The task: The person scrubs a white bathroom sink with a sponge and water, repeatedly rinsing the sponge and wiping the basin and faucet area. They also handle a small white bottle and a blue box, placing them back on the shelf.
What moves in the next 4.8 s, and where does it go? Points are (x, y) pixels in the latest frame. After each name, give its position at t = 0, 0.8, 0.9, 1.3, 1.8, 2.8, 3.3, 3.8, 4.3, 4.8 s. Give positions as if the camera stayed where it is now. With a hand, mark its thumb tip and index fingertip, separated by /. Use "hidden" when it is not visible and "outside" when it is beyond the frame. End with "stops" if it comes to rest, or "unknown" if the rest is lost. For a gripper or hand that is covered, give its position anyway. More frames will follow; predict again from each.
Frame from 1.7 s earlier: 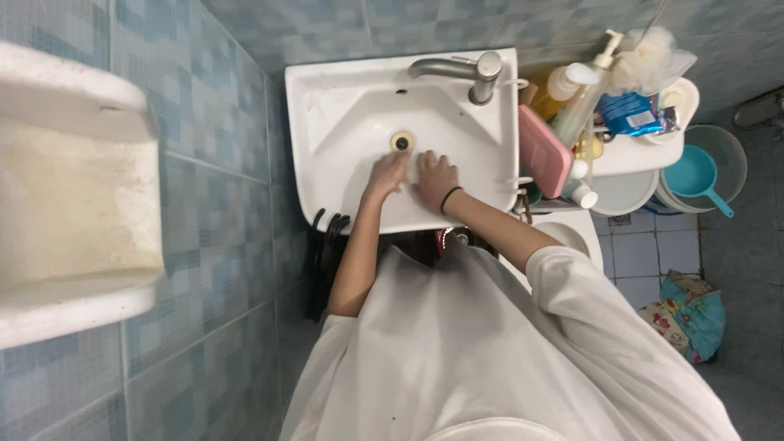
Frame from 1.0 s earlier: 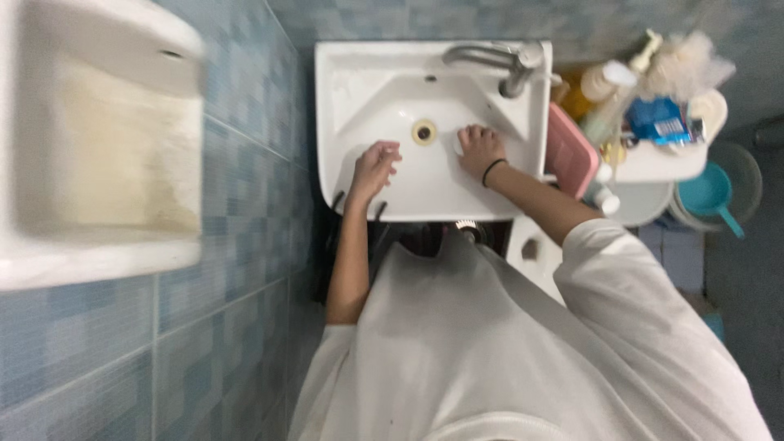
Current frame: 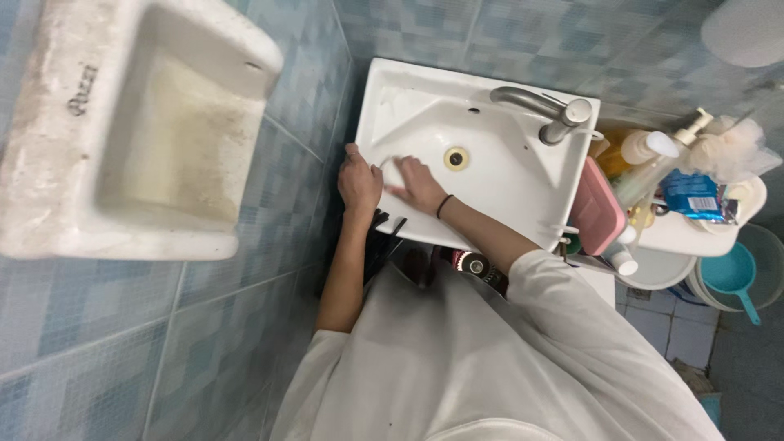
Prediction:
white scrub brush: (397, 173) (426, 143) (406, 150) (441, 139) (436, 140) (461, 133) (449, 128) (461, 132) (459, 119) (468, 116)
left hand: (373, 166)/(351, 147) (377, 158)/(346, 142) (373, 159)/(342, 143) (374, 160)/(338, 143) (379, 154)/(343, 142) (461, 122)/(466, 126) (446, 117)/(442, 118) (458, 120)/(455, 123) (454, 115)/(452, 116) (468, 112)/(445, 119)
right hand: (390, 189)/(396, 158) (407, 155)/(416, 128) (394, 161)/(393, 134) (422, 146)/(428, 120) (421, 133)/(446, 122) (459, 143)/(466, 121) (459, 125)/(456, 132) (471, 125)/(470, 134) (467, 116)/(483, 121) (480, 111)/(495, 125)

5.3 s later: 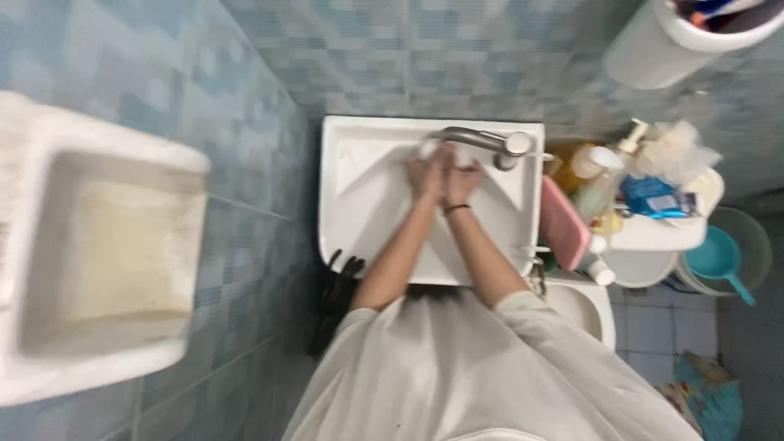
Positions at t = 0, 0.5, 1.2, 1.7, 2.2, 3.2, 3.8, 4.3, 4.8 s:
white scrub brush: (446, 153) (447, 152) (378, 146) (440, 152) (437, 156) (471, 156) (374, 153) (343, 155) (352, 185)
left hand: (448, 146)/(428, 145) (444, 145)/(423, 159) (374, 146)/(357, 161) (437, 150)/(417, 159) (434, 154)/(409, 161) (467, 155)/(451, 162) (370, 153)/(368, 168) (331, 171)/(327, 164) (323, 174)/(318, 162)
right hand: (449, 144)/(463, 158) (441, 144)/(453, 149) (382, 142)/(398, 155) (442, 147)/(460, 159) (437, 152)/(452, 165) (474, 151)/(488, 171) (376, 148)/(401, 151) (340, 179)/(328, 151) (347, 209)/(336, 185)

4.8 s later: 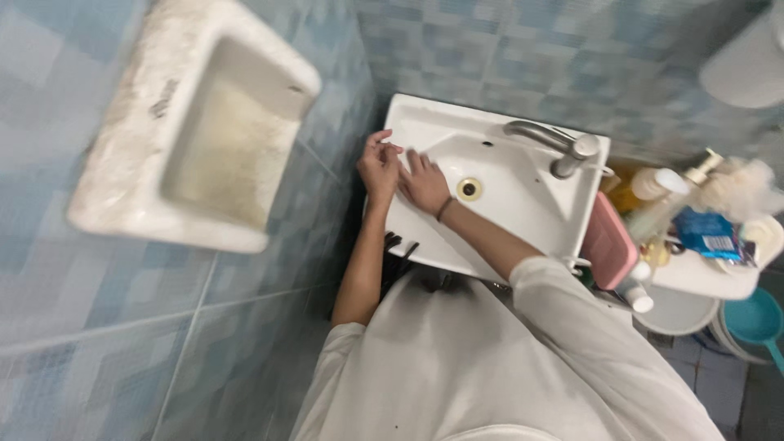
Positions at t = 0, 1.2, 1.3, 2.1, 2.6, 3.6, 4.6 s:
white scrub brush: (410, 163) (467, 125) (469, 126) (468, 148) (529, 140) (503, 152) (525, 176)
metal swivel faucet: (550, 137) (550, 137) (550, 137) (574, 165) (572, 171) (560, 163) (551, 153)
left hand: (390, 145)/(388, 132) (438, 141)/(438, 130) (449, 140)/(449, 130) (566, 179)/(558, 153) (563, 185)/(547, 168) (536, 173)/(531, 152) (527, 157)/(523, 128)
right hand: (400, 185)/(396, 160) (462, 139)/(457, 113) (457, 137)/(461, 111) (456, 163)/(481, 140) (486, 154)/(515, 134) (486, 155)/(481, 147) (504, 181)/(530, 159)

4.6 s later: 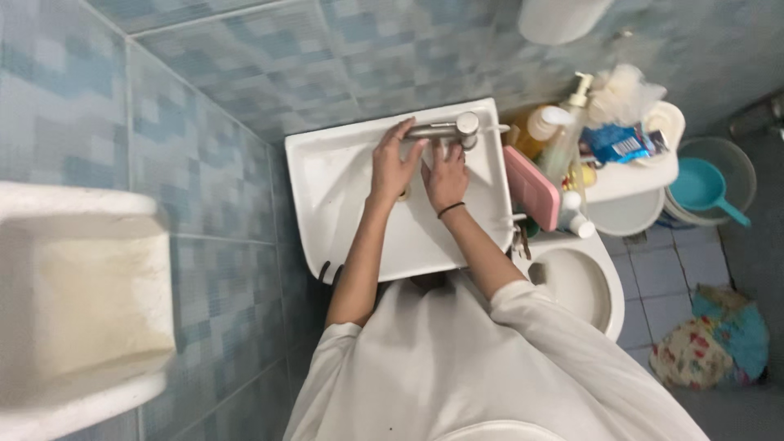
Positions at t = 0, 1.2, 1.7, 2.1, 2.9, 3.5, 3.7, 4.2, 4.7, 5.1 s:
white scrub brush: (439, 152) (478, 164) (436, 148) (431, 150) (479, 177) (488, 158) (490, 152) (484, 155) (483, 148) (481, 167)
left hand: (423, 140)/(408, 115) (468, 173)/(463, 165) (433, 157)/(424, 149) (432, 145)/(423, 136) (474, 190)/(471, 181) (502, 169)/(471, 147) (508, 162)/(478, 150) (496, 163)/(473, 153) (496, 159)/(471, 144) (497, 176)/(474, 157)
right hand: (423, 165)/(435, 136) (466, 184)/(490, 152) (432, 168)/(443, 136) (419, 154)/(450, 141) (474, 198)/(486, 166) (485, 211)/(519, 172) (495, 212)/(517, 180) (496, 203)/(514, 174) (499, 194)/(509, 177) (496, 192)/(506, 178)

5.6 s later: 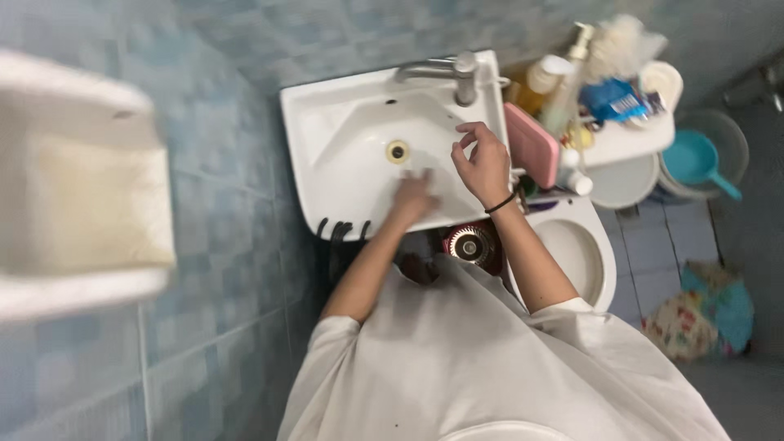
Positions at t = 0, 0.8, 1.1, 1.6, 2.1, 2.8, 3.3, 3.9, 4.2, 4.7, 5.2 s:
white scrub brush: (419, 186) (413, 189) (315, 174) (301, 178) (309, 184) (319, 168) (303, 178) (311, 133) (307, 160) (409, 187) (437, 214)
bunch of black clothes hangers: (342, 250) (342, 250) (342, 250) (342, 250) (342, 250) (342, 250) (342, 250) (342, 250) (342, 250) (342, 250) (341, 338)
left hand: (440, 204)/(427, 168) (394, 186)/(384, 179) (336, 175)/(333, 168) (323, 189)/(320, 182) (314, 192)/(323, 175) (327, 194)/(314, 175) (289, 205)/(284, 192) (296, 214)/(284, 204) (295, 218)/(281, 207) (372, 266)/(297, 254) (383, 268)/(319, 269)
right hand: (456, 147)/(461, 130) (423, 167)/(427, 156) (401, 189)/(406, 177) (376, 192)/(377, 179) (370, 204)/(372, 194) (303, 162)/(335, 147) (297, 187)/(297, 156) (298, 145)/(295, 103) (301, 173)/(297, 134) (395, 186)/(400, 161) (425, 210)/(436, 186)

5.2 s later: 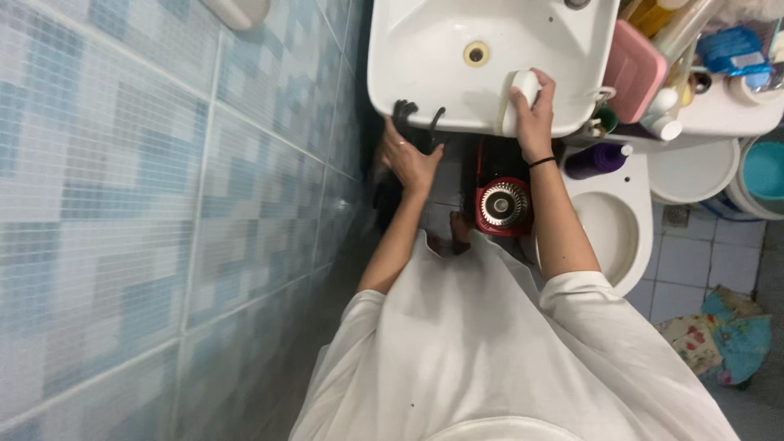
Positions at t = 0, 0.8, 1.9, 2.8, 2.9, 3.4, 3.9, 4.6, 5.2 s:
white scrub brush: (521, 100) (491, 108) (405, 82) (436, 114) (371, 94) (447, 90) (515, 96) (450, 100) (467, 95)
bunch of black clothes hangers: (399, 172) (405, 172) (387, 202) (425, 188) (424, 192) (420, 188) (422, 188) (429, 193) (428, 197)
left hand: (442, 146)/(386, 118) (416, 154)/(401, 152) (401, 209)/(386, 194) (430, 192)/(423, 171) (428, 198)/(425, 171) (425, 199)/(413, 182) (426, 193)/(416, 176) (436, 199)/(424, 180) (439, 205)/(432, 171)
right hand: (513, 90)/(531, 70) (489, 97)/(505, 84) (384, 77)/(407, 55) (428, 132)/(416, 97) (368, 112)/(359, 74) (430, 109)/(428, 73) (493, 114)/(501, 83) (435, 116)/(448, 97) (444, 104)/(458, 73)

